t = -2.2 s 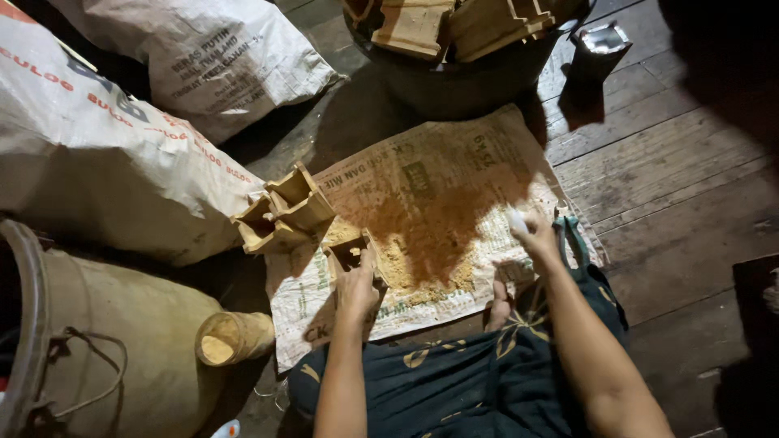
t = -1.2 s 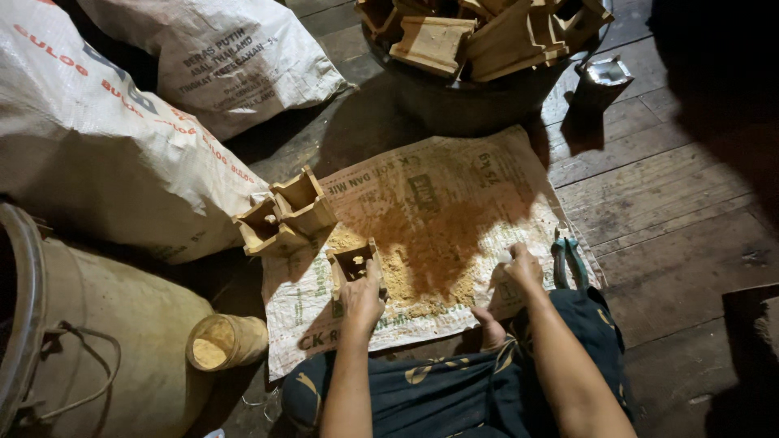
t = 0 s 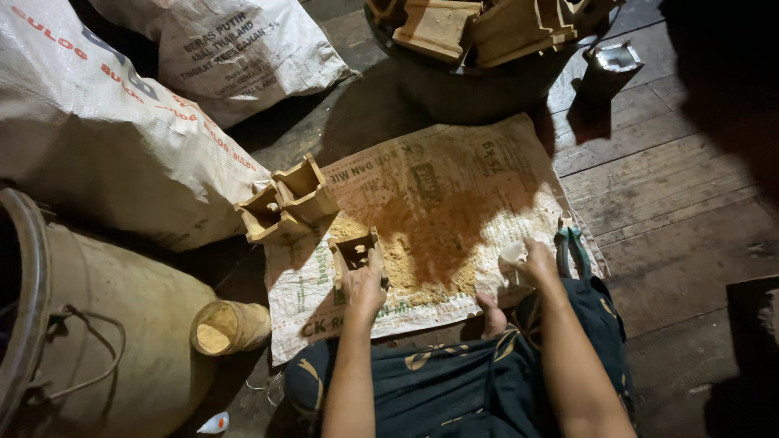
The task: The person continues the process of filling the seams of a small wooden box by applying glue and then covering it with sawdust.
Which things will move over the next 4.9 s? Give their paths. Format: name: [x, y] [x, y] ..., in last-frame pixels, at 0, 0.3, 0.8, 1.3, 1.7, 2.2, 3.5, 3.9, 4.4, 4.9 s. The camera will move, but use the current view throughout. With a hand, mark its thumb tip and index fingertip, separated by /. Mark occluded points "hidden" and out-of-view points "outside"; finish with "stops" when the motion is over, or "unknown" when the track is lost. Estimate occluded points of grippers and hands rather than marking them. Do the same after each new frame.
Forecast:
small wooden box: [355, 255] [356, 256] [353, 266] [356, 272] [360, 272] [413, 290] [387, 269] [394, 270] [403, 279] [400, 286]
left hand: [388, 289]/[373, 253] [390, 290]/[373, 256] [369, 298]/[366, 261] [371, 310]/[367, 277] [385, 291]/[367, 279] [377, 285]/[390, 284] [398, 299]/[403, 278] [421, 293]/[408, 272] [394, 268]/[421, 254] [401, 272]/[400, 259]
right hand: [512, 262]/[522, 240] [532, 260]/[551, 239] [528, 261]/[541, 245] [521, 258]/[531, 247] [522, 255]/[529, 241] [448, 274]/[439, 279] [473, 278]/[469, 266] [460, 284]/[461, 284] [462, 282]/[456, 280] [442, 272]/[442, 266]

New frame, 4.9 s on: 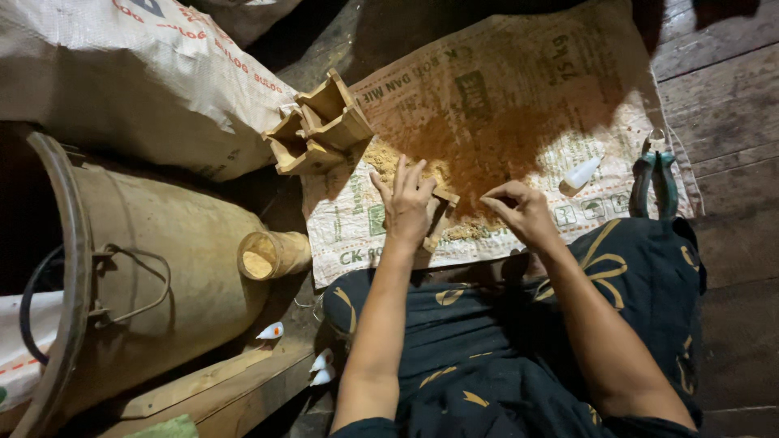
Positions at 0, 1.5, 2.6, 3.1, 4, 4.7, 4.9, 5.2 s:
small wooden box: [433, 215] [448, 216] [432, 216] [448, 222] [453, 229] stops
left hand: [435, 200]/[434, 186] [449, 205]/[444, 176] [410, 198]/[399, 168] [427, 212]/[410, 182] [442, 220]/[431, 195] [436, 219]/[423, 194] [435, 215]/[415, 195] [432, 213]/[409, 196]
right hand: [481, 201]/[482, 195] [469, 199]/[469, 191] [500, 207]/[498, 205] [505, 197]/[499, 195] [450, 208]/[445, 205] [450, 215]/[434, 206] [454, 213]/[446, 214] [490, 196]/[485, 189]

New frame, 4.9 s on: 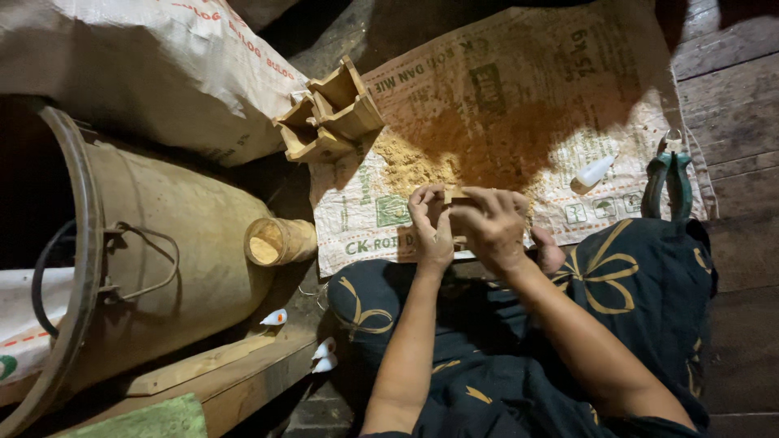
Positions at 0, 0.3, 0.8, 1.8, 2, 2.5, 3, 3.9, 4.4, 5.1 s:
small wooden box: [461, 219] [465, 219] [465, 219] [465, 223] [465, 226] [460, 214] [438, 204] [440, 203] [440, 201] [449, 201]
left hand: [448, 208]/[428, 187] [444, 206]/[422, 187] [447, 206]/[427, 188] [454, 214]/[440, 194] [452, 215]/[436, 194] [441, 202]/[419, 185] [419, 193]/[395, 180] [418, 194]/[393, 184] [419, 192]/[393, 183] [428, 191]/[400, 178]
right hand: [468, 207]/[459, 207] [503, 191]/[499, 184] [504, 192]/[507, 190] [457, 201]/[461, 190] [454, 202]/[462, 190] [510, 203]/[507, 202] [493, 211]/[495, 208] [494, 234]/[481, 228] [509, 216]/[502, 213] [503, 203]/[504, 204]

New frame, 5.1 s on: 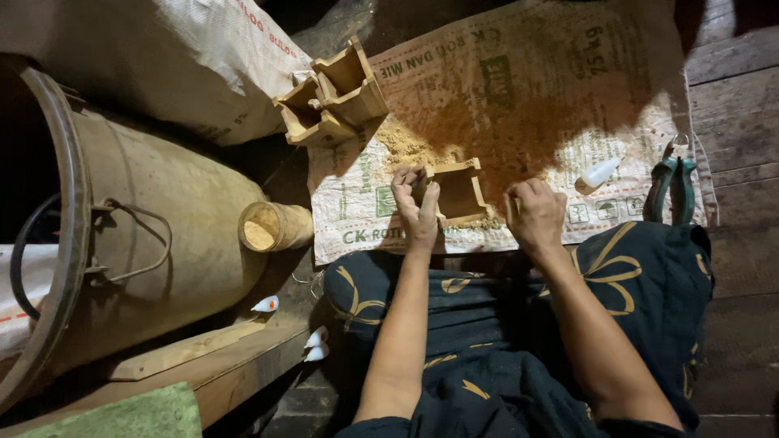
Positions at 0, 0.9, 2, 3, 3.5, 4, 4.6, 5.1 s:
small wooden box: [455, 195] [459, 194] [466, 192] [460, 190] [456, 190] [447, 197] [430, 207] [436, 206]
small white glue bottle: [599, 174] [599, 174] [599, 174] [599, 174] [599, 174] [601, 177] [600, 171] [529, 215]
left hand: [435, 184]/[406, 169] [441, 184]/[416, 171] [455, 182]/[433, 167] [444, 181]/[422, 165] [438, 183]/[417, 168] [425, 187]/[403, 172] [410, 199]/[387, 187] [416, 200]/[394, 188]
right hand: [507, 200]/[509, 201] [466, 223]/[458, 227] [477, 228]/[460, 227] [474, 228]/[455, 229] [469, 228]/[451, 224] [591, 180]/[607, 169] [589, 175]/[602, 176] [526, 227]/[531, 212]

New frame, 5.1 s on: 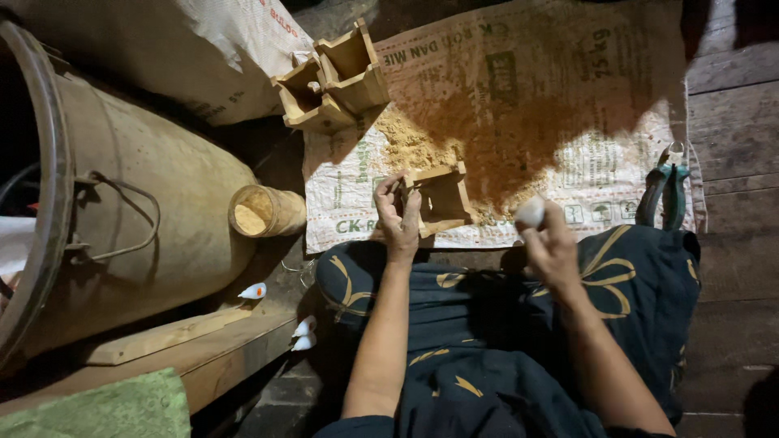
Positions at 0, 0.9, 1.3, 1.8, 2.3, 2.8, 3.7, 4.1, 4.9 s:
small wooden box: [437, 200] [439, 194] [441, 195] [440, 195] [440, 195] [449, 202] [464, 206] [463, 206] [476, 217]
small white glue bottle: [531, 214] [515, 222] [509, 222] [506, 223] [503, 223] [522, 200] [517, 198] [523, 197] [494, 205]
left hand: [418, 193]/[395, 179] [418, 187]/[395, 176] [420, 188]/[398, 177] [421, 189]/[399, 177] [420, 189]/[398, 178] [433, 193]/[410, 178] [447, 195]/[425, 179] [448, 195]/[426, 178] [467, 200]/[446, 183]
right hand: [526, 225]/[531, 211] [502, 234]/[511, 214] [509, 228]/[511, 213] [511, 225]/[507, 215] [507, 224]/[506, 218] [522, 202]/[527, 193] [515, 199]/[519, 192] [524, 199]/[525, 192] [494, 208]/[495, 197]

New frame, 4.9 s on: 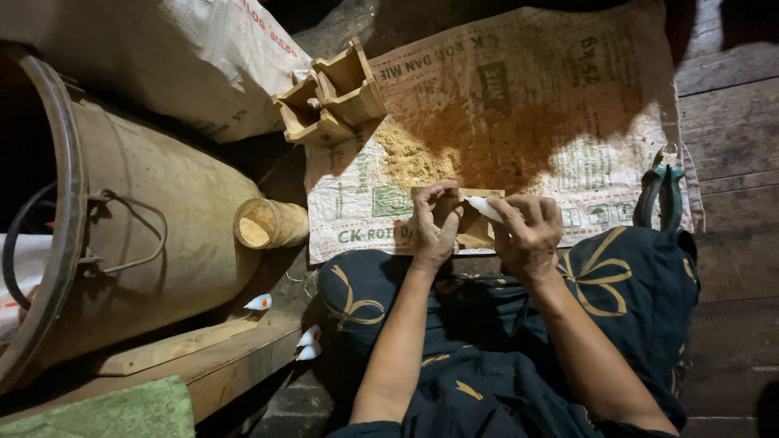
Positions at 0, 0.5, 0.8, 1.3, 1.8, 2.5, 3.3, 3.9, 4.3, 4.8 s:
small wooden box: [472, 221] [475, 223] [476, 222] [473, 222] [458, 204] [457, 202] [445, 196] [407, 205] [408, 206] [434, 172]
small white glue bottle: [486, 208] [489, 209] [491, 210] [490, 208] [486, 223] [467, 236] [508, 213] [592, 185] stops
left hand: [463, 206]/[442, 189] [466, 206]/[446, 188] [466, 205]/[445, 188] [464, 204]/[445, 188] [443, 193]/[419, 177] [440, 191]/[416, 177] [423, 184]/[399, 172] [379, 188]/[375, 180] [423, 240]/[405, 199] [419, 185]/[411, 184]
right hand: [489, 212]/[490, 202] [493, 213]/[492, 202] [495, 212]/[495, 202] [495, 214]/[495, 203] [489, 223]/[491, 213] [473, 236]/[468, 231] [509, 220]/[513, 206] [584, 187]/[592, 179] stops

